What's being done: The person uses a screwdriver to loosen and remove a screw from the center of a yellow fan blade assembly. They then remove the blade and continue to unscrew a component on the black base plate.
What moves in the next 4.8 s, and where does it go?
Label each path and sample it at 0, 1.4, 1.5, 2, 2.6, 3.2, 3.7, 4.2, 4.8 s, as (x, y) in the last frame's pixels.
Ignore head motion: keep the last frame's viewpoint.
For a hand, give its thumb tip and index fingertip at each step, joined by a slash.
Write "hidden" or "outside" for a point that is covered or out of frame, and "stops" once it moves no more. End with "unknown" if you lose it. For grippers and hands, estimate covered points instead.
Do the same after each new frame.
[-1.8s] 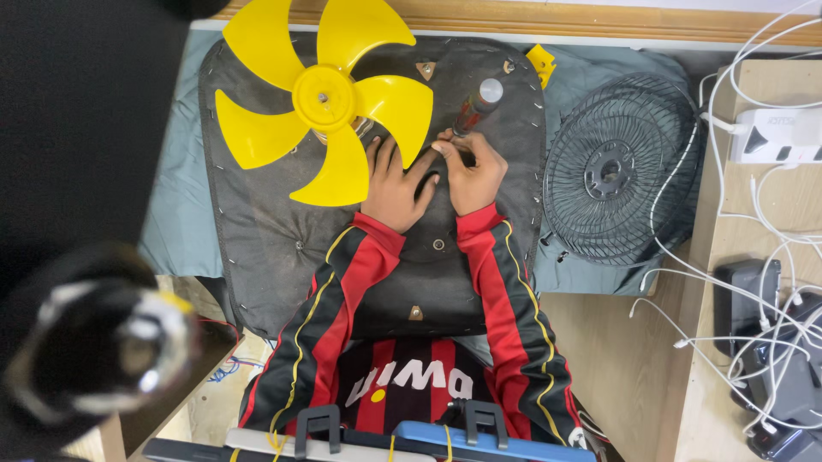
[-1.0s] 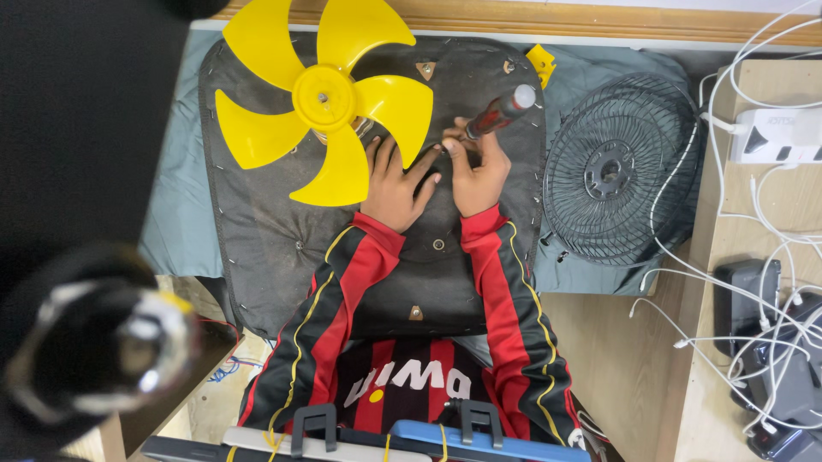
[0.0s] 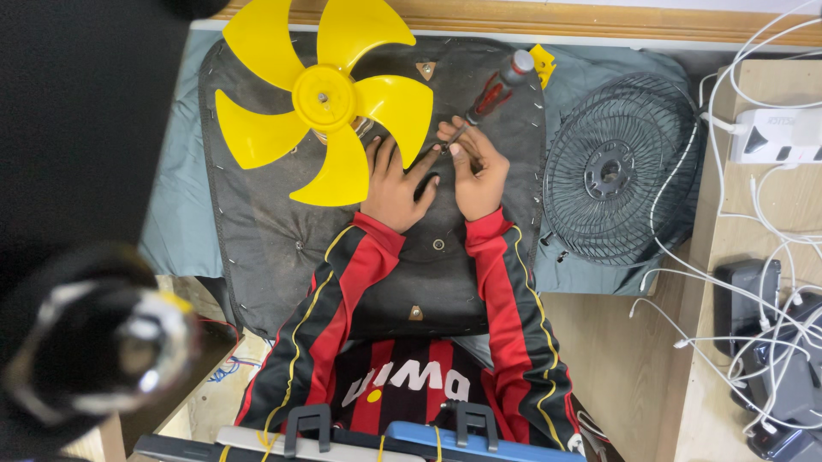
red and black screwdriver: (488, 101) (457, 108) (462, 120) (489, 125) (516, 142) (525, 178) stops
left hand: (435, 179)/(438, 148) (433, 183)/(438, 160) (435, 181)/(438, 160) (435, 182)/(439, 162) (434, 181)/(437, 159) (412, 195)/(424, 173) (422, 204)/(430, 195) (389, 180)/(393, 165) (392, 181)/(393, 166)
right hand: (452, 146)/(457, 124) (444, 141)/(449, 128) (440, 141)/(455, 134) (451, 142)/(457, 135) (460, 148)/(476, 143) (467, 181)/(480, 176) (463, 186)/(477, 179) stops

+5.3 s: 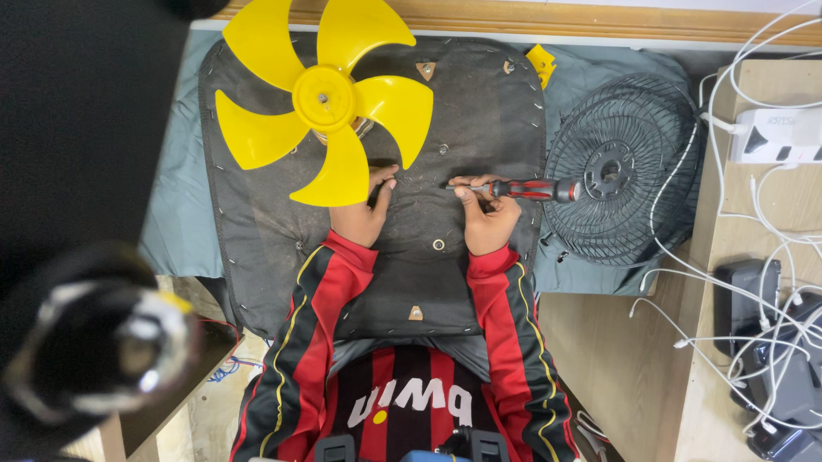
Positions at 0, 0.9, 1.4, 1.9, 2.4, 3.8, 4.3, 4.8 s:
red and black screwdriver: (516, 189) (515, 188) (516, 186) (516, 186) (515, 186) (494, 132) (474, 121) (489, 132)
left hand: (393, 182)/(394, 170) (399, 186)/(398, 171) (400, 183)/(399, 177) (403, 179)/(399, 174) (404, 178)/(400, 175) (429, 181)/(434, 152) stops
right hand: (458, 188)/(471, 184) (458, 189)/(469, 183) (457, 189)/(470, 183) (458, 188)/(470, 183) (456, 189)/(470, 182) (453, 142)/(460, 138) (449, 142)/(457, 138) (457, 139)/(461, 133)

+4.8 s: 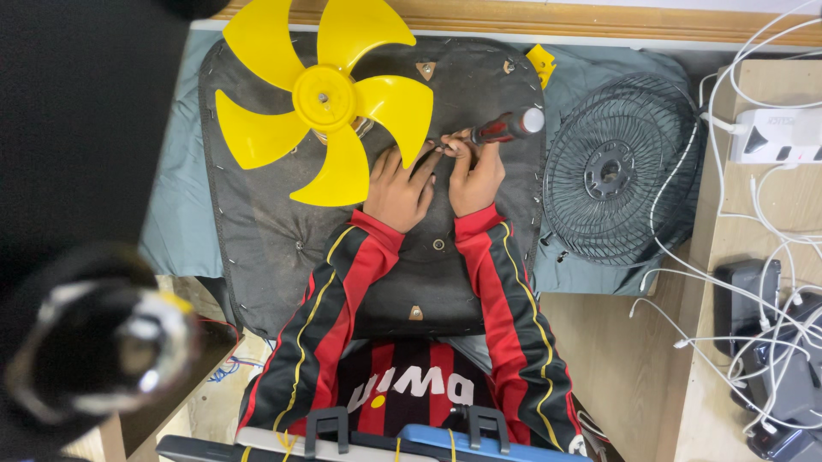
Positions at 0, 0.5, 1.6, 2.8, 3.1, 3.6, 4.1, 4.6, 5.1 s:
red and black screwdriver: (492, 132) (478, 127) (489, 113) (485, 123) (457, 127) (476, 128) (499, 121) (491, 126) (475, 130)
right hand: (460, 139)/(464, 132) (446, 140)/(461, 135) (457, 140)/(467, 125) (451, 141)/(458, 136) stops

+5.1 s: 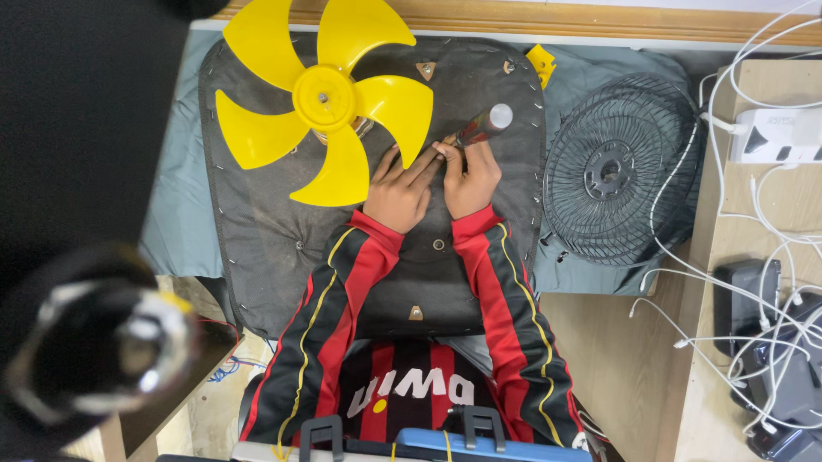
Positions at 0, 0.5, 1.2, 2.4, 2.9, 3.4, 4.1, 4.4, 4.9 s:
red and black screwdriver: (474, 130) (488, 127) (493, 136) (474, 138) (480, 141) (484, 144) (485, 135) (476, 131) (463, 191)
right hand: (447, 144)/(449, 141) (447, 142)/(454, 138) (453, 142)/(456, 139) (445, 145)/(449, 140) (448, 145)/(451, 142) (449, 146)/(451, 142) (444, 145)/(451, 139) (446, 146)/(448, 141) (443, 164)/(444, 161)

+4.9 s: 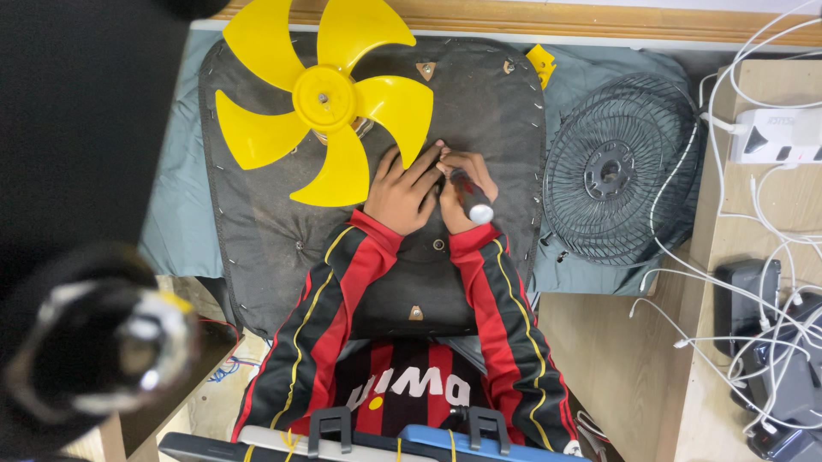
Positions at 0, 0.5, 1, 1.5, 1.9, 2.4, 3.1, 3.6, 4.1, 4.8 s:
red and black screwdriver: (465, 191) (456, 219) (485, 211) (493, 208) (494, 206) (523, 137) (537, 139) (534, 126) (531, 130) (524, 116)
left hand: (432, 190)/(440, 167) (435, 198)/(438, 157) (439, 194)/(440, 154) (434, 186)/(439, 152) (433, 185)/(433, 144) (445, 193)/(440, 139) (443, 161)/(438, 143) stops
right hand: (445, 164)/(445, 161) (446, 177)/(441, 166) (450, 167)/(451, 163) (449, 166)/(458, 163) (447, 166)/(455, 162) (454, 149)/(461, 148) (465, 142)/(475, 141) (464, 137)/(473, 136) (463, 143)/(472, 139) (459, 138)/(465, 136)

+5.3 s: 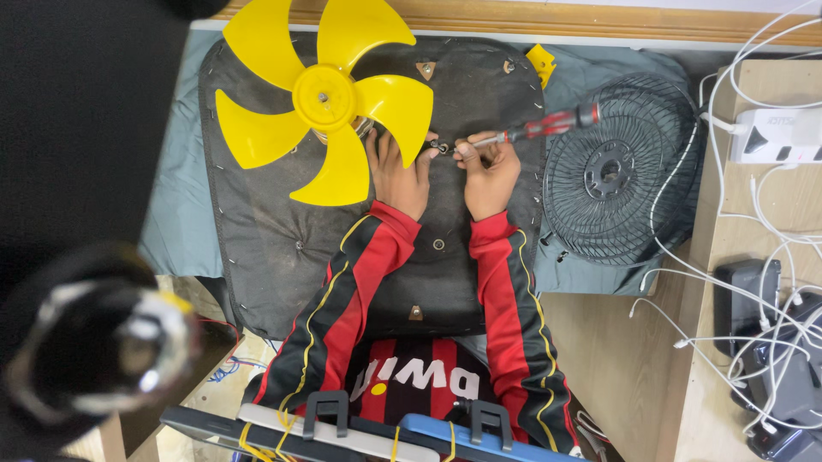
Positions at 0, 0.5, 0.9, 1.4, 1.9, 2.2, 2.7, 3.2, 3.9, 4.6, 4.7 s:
red and black screwdriver: (534, 128) (533, 150) (502, 143) (485, 133) (464, 149) (469, 144) (503, 138) (518, 152) (508, 129) (498, 117) (496, 123)
left hand: (436, 151)/(432, 139) (434, 151)/(435, 138) (438, 152)/(439, 140) (432, 153)/(444, 135) (443, 154)/(444, 133) (444, 155)/(438, 139) (446, 153)/(442, 134) (444, 156)/(441, 142) (443, 156)/(448, 117) (443, 156)/(440, 136) (441, 156)/(438, 135)
right hand: (461, 142)/(471, 138) (475, 147)/(477, 143) (465, 148)/(457, 143) (452, 145)/(454, 144) (442, 151)/(455, 145) (454, 153)/(458, 132) (466, 144)/(496, 130) (467, 150)/(471, 144) (462, 140)/(465, 136) (455, 145)/(458, 129) (457, 147)/(455, 130)

